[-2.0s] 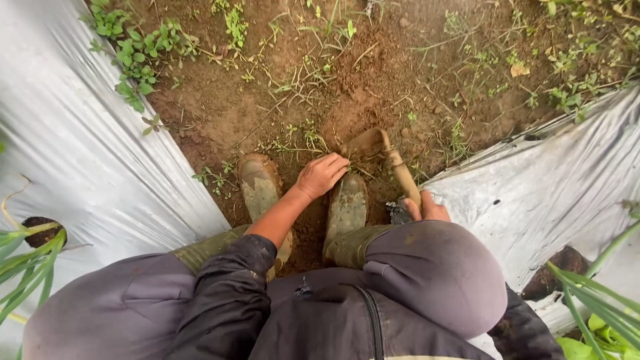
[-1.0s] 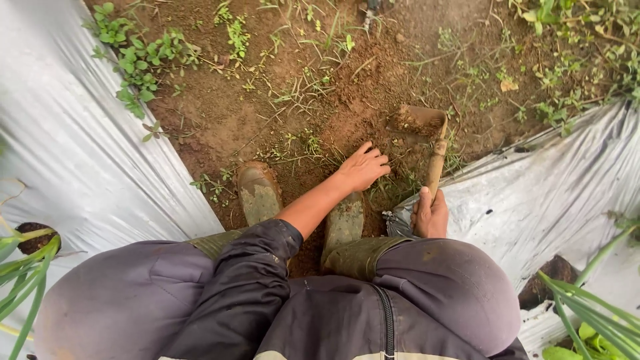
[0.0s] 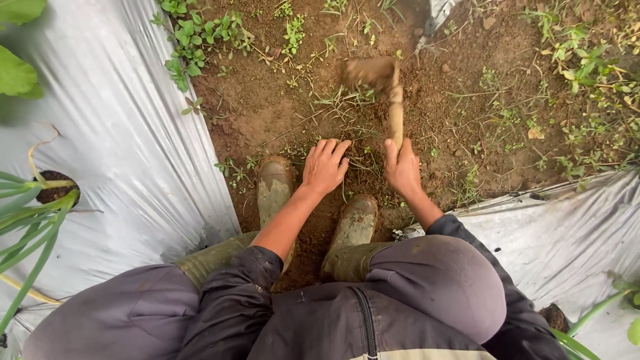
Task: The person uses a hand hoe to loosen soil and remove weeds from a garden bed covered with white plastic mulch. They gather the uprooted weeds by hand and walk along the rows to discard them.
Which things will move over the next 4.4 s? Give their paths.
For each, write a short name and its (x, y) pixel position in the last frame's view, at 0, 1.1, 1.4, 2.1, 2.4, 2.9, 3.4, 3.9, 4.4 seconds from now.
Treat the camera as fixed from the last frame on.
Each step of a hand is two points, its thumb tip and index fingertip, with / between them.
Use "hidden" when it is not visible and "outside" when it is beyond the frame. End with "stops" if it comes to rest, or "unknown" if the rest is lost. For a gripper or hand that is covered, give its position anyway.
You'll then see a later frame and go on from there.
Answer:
hand hoe with wooden handle: (396, 96) (384, 104) (385, 107) (382, 121) (383, 122) (396, 126) (407, 118) (383, 136) (392, 161)
bunch of uprooted grassy weeds: (345, 102) (345, 102) (341, 106) (347, 132) (348, 138) (347, 144) (351, 144) (349, 154) (349, 165)
left hand: (343, 157)/(348, 143) (345, 148)/(349, 139) (346, 148)/(349, 140) (336, 128)/(335, 105) (336, 126)/(332, 111) (334, 141)/(332, 142) (338, 149)/(337, 154) (344, 159)/(343, 167) (348, 178)/(348, 181)
right hand: (387, 141)/(388, 150) (379, 149)/(382, 159) (379, 152)/(383, 163) (380, 165)/(384, 173) (378, 167)/(384, 175) (383, 172)/(391, 180) (395, 162)/(395, 169) (378, 183)/(388, 188) (388, 205)/(398, 210)

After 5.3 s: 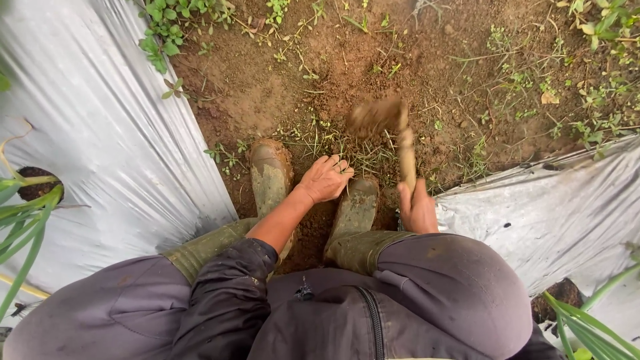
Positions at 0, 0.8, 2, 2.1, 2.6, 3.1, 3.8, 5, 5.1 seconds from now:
hand hoe with wooden handle: (405, 138) (451, 137) (467, 145) (466, 145) (393, 125) (373, 111) (382, 152) (325, 126) (325, 109)
bunch of uprooted grassy weeds: (355, 155) (354, 145) (345, 133) (340, 134) (304, 108) (311, 128) (309, 135) (317, 163) (317, 162)
left hand: (347, 178)/(345, 177) (348, 150)/(370, 146) (350, 162)/(366, 138) (331, 157)/(342, 142) (318, 120)/(303, 103) (307, 148)/(315, 142) (306, 148)/(310, 147) (320, 182)/(316, 166) (322, 182)/(317, 167)
right hand: (397, 184)/(404, 190) (430, 178)/(425, 190) (442, 183)/(434, 191) (440, 183)/(434, 192) (390, 172)/(392, 181) (371, 160)/(379, 168) (388, 200)/(401, 198) (345, 170)/(358, 171) (338, 160)/(352, 160)

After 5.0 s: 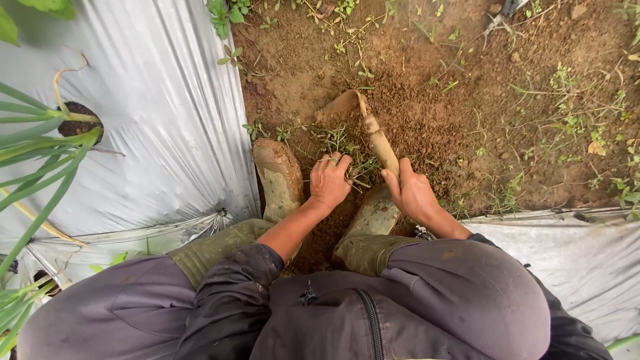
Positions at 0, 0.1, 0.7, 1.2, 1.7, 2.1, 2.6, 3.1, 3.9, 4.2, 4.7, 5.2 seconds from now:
hand hoe with wooden handle: (372, 125) (377, 108) (364, 132) (392, 138) (413, 136) (417, 134) (470, 124) (476, 139) (547, 87) (528, 71) (543, 71) (535, 80)
bunch of uprooted grassy weeds: (350, 160) (351, 159) (353, 159) (354, 144) (359, 140) (372, 121) (372, 140) (404, 146) (407, 59) (426, 80) (447, 68) (437, 56)
left hand: (349, 179)/(349, 163) (351, 180)/(350, 164) (353, 183)/(355, 164) (358, 155)/(343, 131) (355, 173)/(354, 163) (367, 128)/(370, 99) (368, 158)/(374, 134) (398, 156)/(406, 142) (401, 74)/(405, 61) (417, 102)/(425, 83) (428, 88)/(441, 77) (411, 59)/(434, 60)
right hand: (383, 174)/(394, 178) (378, 162)/(390, 165) (386, 175)/(396, 177) (403, 187)/(418, 186) (414, 187)/(428, 186) (418, 184)/(435, 179) (440, 173)/(449, 177) (444, 182)/(448, 189) (498, 128)/(485, 136) (480, 116)/(477, 128) (492, 111)/(487, 121) (488, 118)/(474, 126)

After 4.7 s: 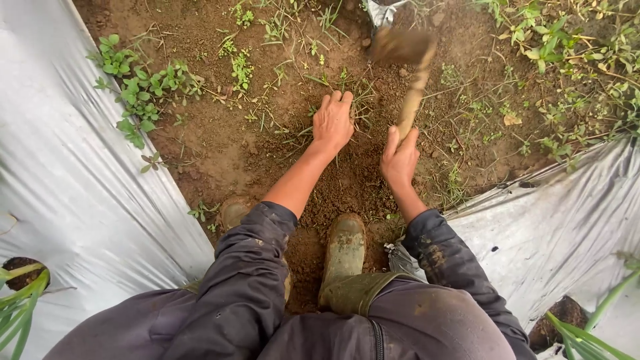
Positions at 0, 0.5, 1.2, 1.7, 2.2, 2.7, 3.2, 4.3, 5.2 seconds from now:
hand hoe with wooden handle: (419, 81) (414, 91) (366, 119) (381, 101) (362, 108) (339, 121) (354, 126) (356, 87) (330, 118)
bunch of uprooted grassy weeds: (349, 99) (333, 95) (314, 90) (285, 124) (283, 135) (280, 140) stops
left hand: (341, 120)/(347, 108) (312, 104)/(333, 99) (289, 87)/(313, 85) (275, 134)/(282, 130) (272, 151)/(283, 144) (268, 163)/(277, 156) (266, 163)/(276, 154) (265, 158)/(275, 145) (263, 149)/(272, 138)
right hand: (394, 127)/(396, 134) (390, 134)/(386, 143) (344, 156)/(336, 171) (352, 142)/(351, 152) (338, 151)/(338, 159) (318, 164)/(317, 173) (330, 166)/(328, 175) (333, 130)/(334, 139) (310, 160)/(311, 173)

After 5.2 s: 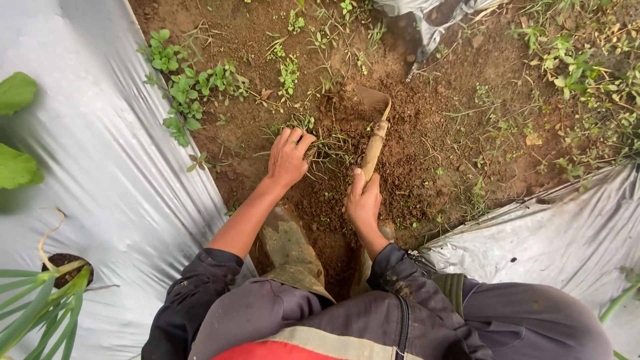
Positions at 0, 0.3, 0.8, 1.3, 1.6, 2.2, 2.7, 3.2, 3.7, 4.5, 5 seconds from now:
hand hoe with wooden handle: (380, 130) (406, 83) (396, 82) (389, 91) (396, 89) (394, 90) (390, 56) (349, 113) (402, 95) (333, 155) (355, 109)
bunch of uprooted grassy weeds: (318, 146) (317, 145) (318, 142) (316, 127) (315, 120) (307, 122) (308, 123) (311, 127) (309, 146) (302, 150) (299, 148)
left hand: (300, 152)/(311, 143) (297, 154)/(310, 143) (296, 152)/(312, 140) (294, 131)/(311, 122) (296, 120)/(311, 114) (293, 125)/(310, 117) (292, 130)/(309, 120) (296, 137)/(315, 120) (304, 160)/(315, 141) (296, 156)/(299, 145) (291, 156)/(294, 143)
right hand: (358, 169)/(356, 181) (376, 123)/(374, 130) (374, 126)/(372, 133) (367, 134)/(367, 141) (373, 131)/(370, 139) (371, 132)/(368, 139) (370, 106)/(369, 113) (338, 162)/(342, 167) (374, 138)/(372, 142) (322, 204)/(328, 211) (340, 157)/(341, 165)

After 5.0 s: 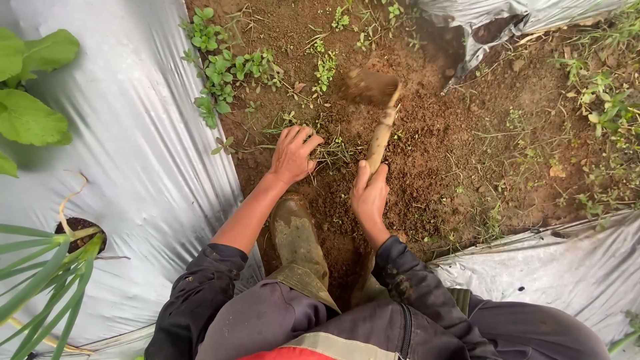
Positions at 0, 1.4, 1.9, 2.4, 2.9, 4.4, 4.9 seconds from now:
hand hoe with wooden handle: (388, 118) (394, 127) (372, 88) (380, 60) (350, 49) (319, 139) (331, 85)
bunch of uprooted grassy weeds: (321, 148) (308, 131) (300, 122) (307, 121) (307, 122) (305, 124) (292, 127)
left hand: (312, 154)/(318, 142) (292, 133)/(303, 129) (288, 132)/(298, 114) (309, 142)/(306, 120) (299, 139)/(305, 119) (299, 136)/(301, 115) (288, 138)/(284, 122)
right hand: (365, 164)/(364, 171) (371, 171)/(366, 180) (357, 138)/(357, 145) (359, 109)/(359, 116) (344, 104)/(347, 111) (315, 188)/(325, 195) (325, 138)/(330, 145)

